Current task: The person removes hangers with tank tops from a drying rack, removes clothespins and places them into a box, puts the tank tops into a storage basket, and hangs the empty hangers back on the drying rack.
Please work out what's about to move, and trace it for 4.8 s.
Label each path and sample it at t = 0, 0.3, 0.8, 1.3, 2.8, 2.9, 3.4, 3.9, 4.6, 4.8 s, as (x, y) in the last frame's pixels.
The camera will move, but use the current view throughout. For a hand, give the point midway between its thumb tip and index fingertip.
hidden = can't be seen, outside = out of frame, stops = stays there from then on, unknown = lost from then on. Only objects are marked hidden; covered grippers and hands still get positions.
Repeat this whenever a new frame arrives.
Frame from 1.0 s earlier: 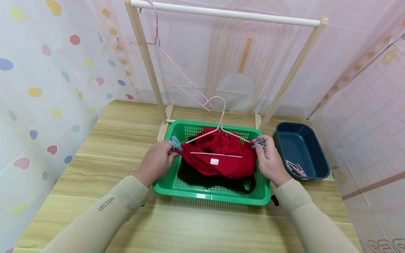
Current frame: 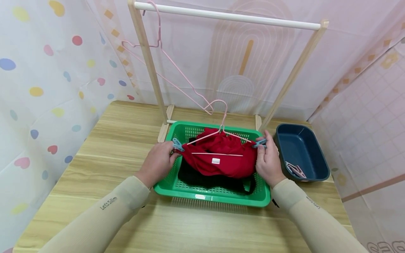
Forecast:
right hand: (252, 136) (252, 139) (251, 142) (252, 142) (255, 143) (255, 142) (256, 142) (258, 143) stops

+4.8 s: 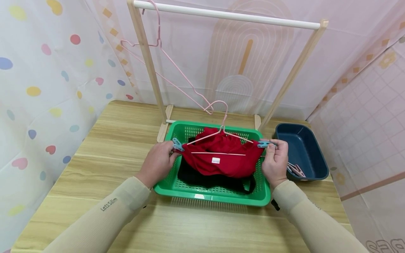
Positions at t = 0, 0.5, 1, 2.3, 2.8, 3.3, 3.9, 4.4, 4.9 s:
light blue clothespin: (265, 144) (267, 144) (269, 144) (305, 141) (302, 148) (298, 151) (290, 152) stops
right hand: (261, 141) (262, 141) (263, 140) (295, 139) (293, 148) (288, 150) (282, 150) stops

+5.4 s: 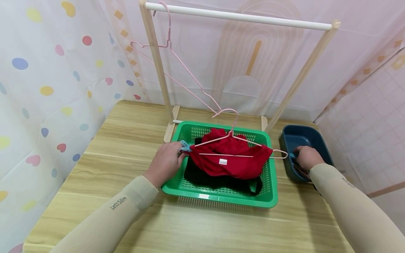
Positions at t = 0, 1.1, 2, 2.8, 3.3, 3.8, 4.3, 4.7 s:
red tank top: (230, 155) (230, 155) (230, 155) (230, 156) (230, 156) (230, 156) (229, 155) (221, 156)
right hand: (285, 155) (284, 156) (284, 155) (285, 150) (279, 140) (262, 135) (241, 142) (219, 150)

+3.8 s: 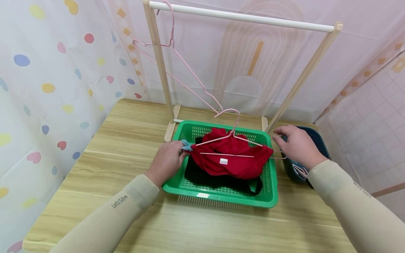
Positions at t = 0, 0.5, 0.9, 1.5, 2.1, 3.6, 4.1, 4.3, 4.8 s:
red tank top: (231, 155) (230, 155) (222, 155) (208, 161) (240, 146) stops
right hand: (262, 135) (242, 141) (221, 149) (194, 151) (178, 150) stops

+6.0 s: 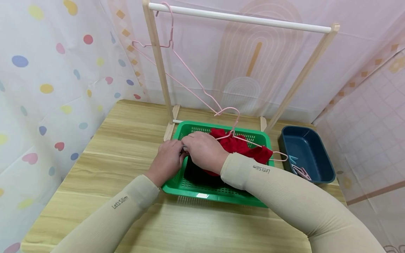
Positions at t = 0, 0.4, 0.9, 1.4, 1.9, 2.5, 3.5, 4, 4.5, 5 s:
light blue clothespin: (185, 148) (184, 147) (184, 147) (184, 146) (186, 145) (194, 141) (211, 139) (226, 139) (248, 135) (271, 129)
red tank top: (238, 146) (238, 146) (238, 146) (238, 146) (238, 147) (242, 147) (213, 164) (218, 158) (228, 156) (229, 156)
right hand: (178, 149) (178, 149) (178, 149) (176, 149) (176, 149) (182, 143) (198, 140) (212, 141) (233, 134) (257, 128)

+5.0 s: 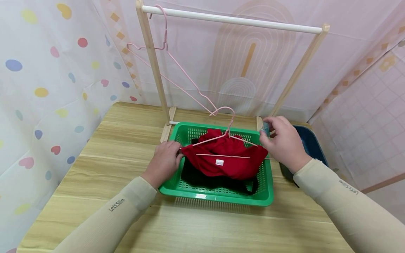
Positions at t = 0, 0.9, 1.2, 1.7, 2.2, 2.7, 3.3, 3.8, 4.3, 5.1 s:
light blue clothespin: (266, 129) (290, 128) (295, 131) (299, 138) (300, 143) (298, 148) (298, 151) (297, 153) hidden hidden
right hand: (252, 127) (275, 125) (281, 128) (285, 136) (287, 143) (286, 147) (289, 152) (288, 154) (287, 156) (285, 157)

